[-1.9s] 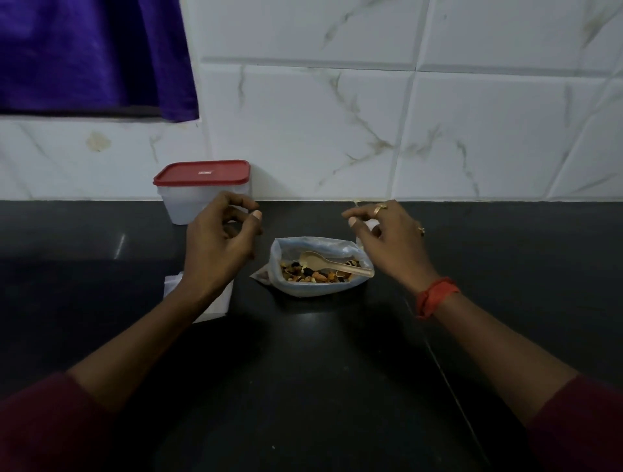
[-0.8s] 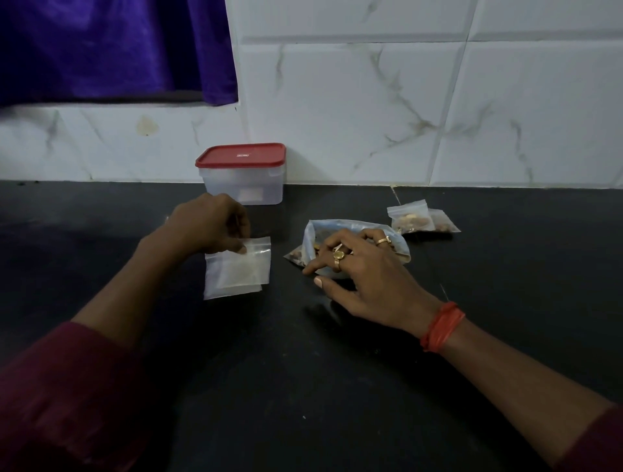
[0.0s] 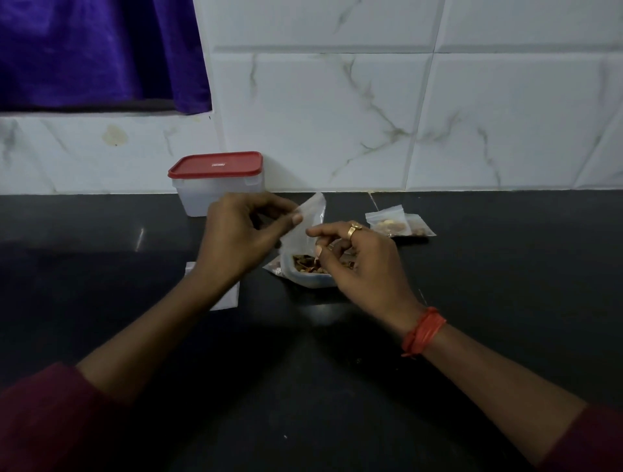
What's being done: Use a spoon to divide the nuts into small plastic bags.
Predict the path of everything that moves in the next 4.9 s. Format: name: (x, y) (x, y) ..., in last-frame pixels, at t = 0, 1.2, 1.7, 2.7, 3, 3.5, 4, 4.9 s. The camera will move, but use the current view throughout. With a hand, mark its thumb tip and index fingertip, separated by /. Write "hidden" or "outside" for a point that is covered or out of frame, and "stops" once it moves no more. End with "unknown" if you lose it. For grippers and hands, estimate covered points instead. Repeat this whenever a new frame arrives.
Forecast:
small clear zip bag: (304, 224) (306, 237) (311, 236) (321, 227) (322, 231) (320, 237) (313, 264) (286, 241)
left hand: (296, 215)/(297, 208) (317, 242)/(315, 252) (327, 256)/(318, 259) (295, 234)/(284, 209) (292, 233)/(280, 207) (292, 232)/(284, 203) (332, 292)/(331, 228) (305, 250)/(289, 210)
right hand: (321, 246)/(311, 228) (318, 250)/(319, 230) (343, 244)/(327, 241) (359, 235)/(344, 221) (336, 254)/(337, 229) (334, 256)/(336, 223) (319, 276)/(320, 243) (364, 241)/(372, 241)

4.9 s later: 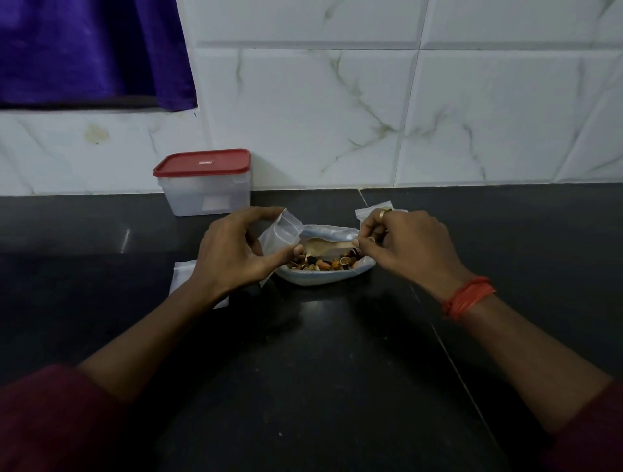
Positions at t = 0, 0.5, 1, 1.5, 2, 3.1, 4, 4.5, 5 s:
wooden spoon: (336, 245) (334, 239) (357, 232) (353, 239) (341, 245) (322, 225) (351, 239) (338, 247) (336, 241)
left hand: (296, 247)/(280, 207) (298, 260)/(287, 210) (298, 260)/(287, 215) (301, 261)/(291, 219) (297, 251)/(288, 210) (299, 252)/(288, 213) (296, 246)/(277, 201) stops
right hand: (355, 236)/(363, 236) (340, 227)/(335, 222) (355, 209)/(358, 217) (363, 210)/(364, 232) (361, 228)/(349, 238) (334, 228)/(325, 216) (361, 216)/(354, 224) (351, 231)/(343, 238) (363, 229)/(350, 232)

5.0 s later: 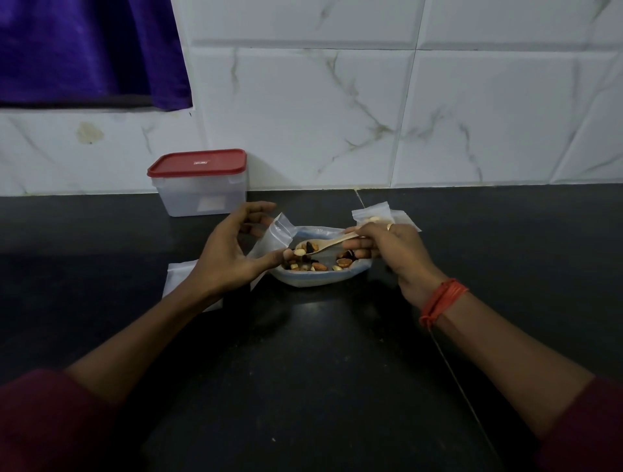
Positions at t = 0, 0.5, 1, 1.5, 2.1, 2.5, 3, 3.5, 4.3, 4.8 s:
small clear zip bag: (271, 245) (272, 246) (261, 234) (264, 236) (266, 247) (267, 247) (268, 247) (268, 247) (271, 250) (266, 246)
wooden spoon: (332, 241) (322, 227) (341, 208) (334, 245) (325, 253) (324, 255) (319, 256) (322, 250) (319, 230) (322, 214)
left hand: (289, 252)/(275, 205) (293, 256)/(278, 206) (278, 234)/(253, 192) (279, 235)/(257, 194) (284, 248)/(268, 208) (283, 244)/(268, 206) (283, 244)/(271, 205) (283, 245)/(271, 206) (299, 255)/(280, 210) (283, 240)/(269, 203)
right hand: (359, 230)/(345, 233) (340, 223)/(330, 216) (366, 208)/(357, 201) (347, 234)/(339, 234) (337, 245)/(329, 246) (334, 243)/(326, 250) (328, 247)/(322, 251) (345, 235)/(337, 237) (337, 220)/(327, 218) (348, 215)/(336, 205)

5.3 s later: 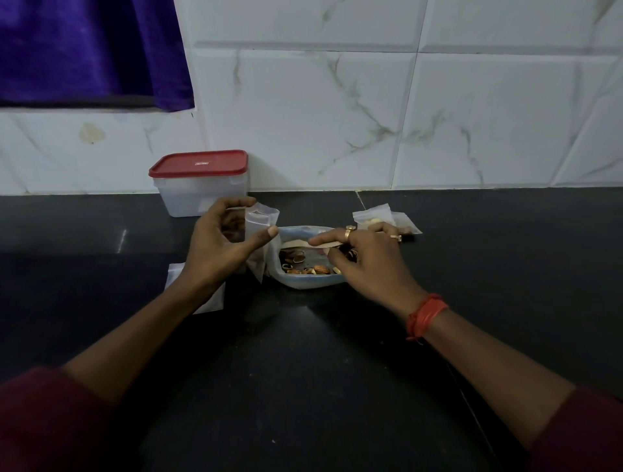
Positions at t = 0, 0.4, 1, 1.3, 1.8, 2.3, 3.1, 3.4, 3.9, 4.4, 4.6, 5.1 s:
small clear zip bag: (259, 239) (255, 239) (249, 237) (250, 237) (259, 246) (259, 248) (262, 252) (264, 252) stops
wooden spoon: (311, 244) (315, 243) (303, 251) (311, 245) (312, 243) (322, 235) (344, 242) (346, 248) (331, 252) (328, 257) (321, 257) (329, 251)
left hand: (273, 230)/(253, 199) (267, 224)/(249, 197) (257, 217)/(241, 195) (258, 219)/(244, 195) (275, 240)/(265, 208) (274, 248)/(271, 212) (276, 256)/(275, 216) (277, 255)/(276, 216) (281, 258)/(278, 215) stops
right hand: (324, 244)/(308, 237) (339, 236)/(319, 234) (331, 245)/(304, 240) (342, 234)/(315, 234) (342, 235)/(317, 235) (342, 229)/(328, 227) (357, 230)/(345, 228) (359, 234)/(346, 241) (349, 247)/(330, 242) (343, 245)/(327, 244) (333, 246)/(320, 250) (353, 229)/(338, 238)

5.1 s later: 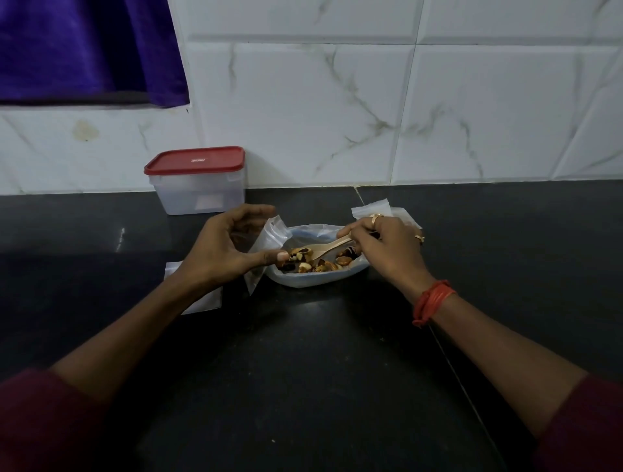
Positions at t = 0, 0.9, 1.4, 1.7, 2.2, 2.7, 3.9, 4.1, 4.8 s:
small clear zip bag: (266, 251) (265, 251) (258, 241) (258, 243) (259, 246) (262, 241) (264, 244) stops
wooden spoon: (328, 247) (305, 226) (329, 220) (307, 239) (308, 239) (303, 253) (330, 248) (325, 253) (331, 229)
left hand: (283, 255)/(274, 208) (283, 254)/(270, 203) (274, 237)/(256, 197) (272, 242)/(258, 205) (273, 248)/(266, 220) (273, 244)/(266, 218) (276, 250)/(271, 213) stops
right hand: (352, 225)/(337, 234) (322, 225)/(310, 216) (349, 211)/(337, 209) (336, 236)/(312, 230) (342, 237)/(315, 232) (338, 243)/(311, 245) (352, 232)/(331, 236) (346, 241)/(325, 242) (368, 216)/(347, 220)

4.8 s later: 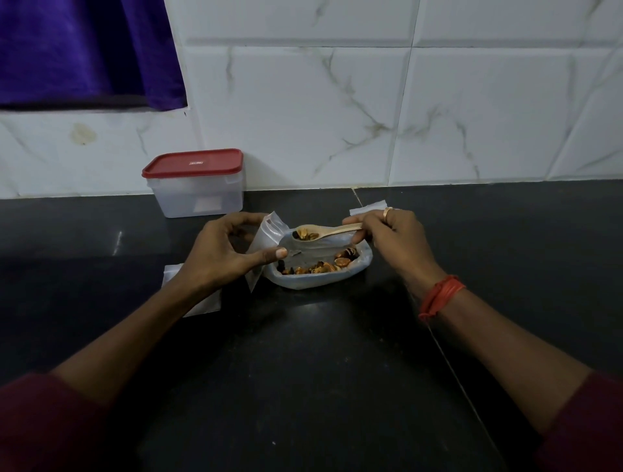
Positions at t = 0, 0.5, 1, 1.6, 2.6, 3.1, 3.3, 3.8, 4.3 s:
wooden spoon: (329, 231) (299, 222) (298, 225) (337, 222) (330, 243) (340, 229) (345, 229) (341, 231) (333, 240)
left hand: (279, 251)/(269, 214) (276, 246)/(267, 218) (274, 244)/(267, 219) (273, 237)/(265, 211) (274, 242)/(266, 212) (270, 242)/(263, 211) (268, 242)/(261, 210) (272, 248)/(265, 213) (274, 248)/(267, 213)
right hand: (366, 218)/(345, 222) (323, 228)/(312, 213) (319, 234)/(307, 207) (350, 218)/(348, 210) (336, 235)/(332, 232) (348, 219)/(344, 217) (355, 219)/(346, 220) (360, 228)/(353, 224) (352, 239)/(343, 238)

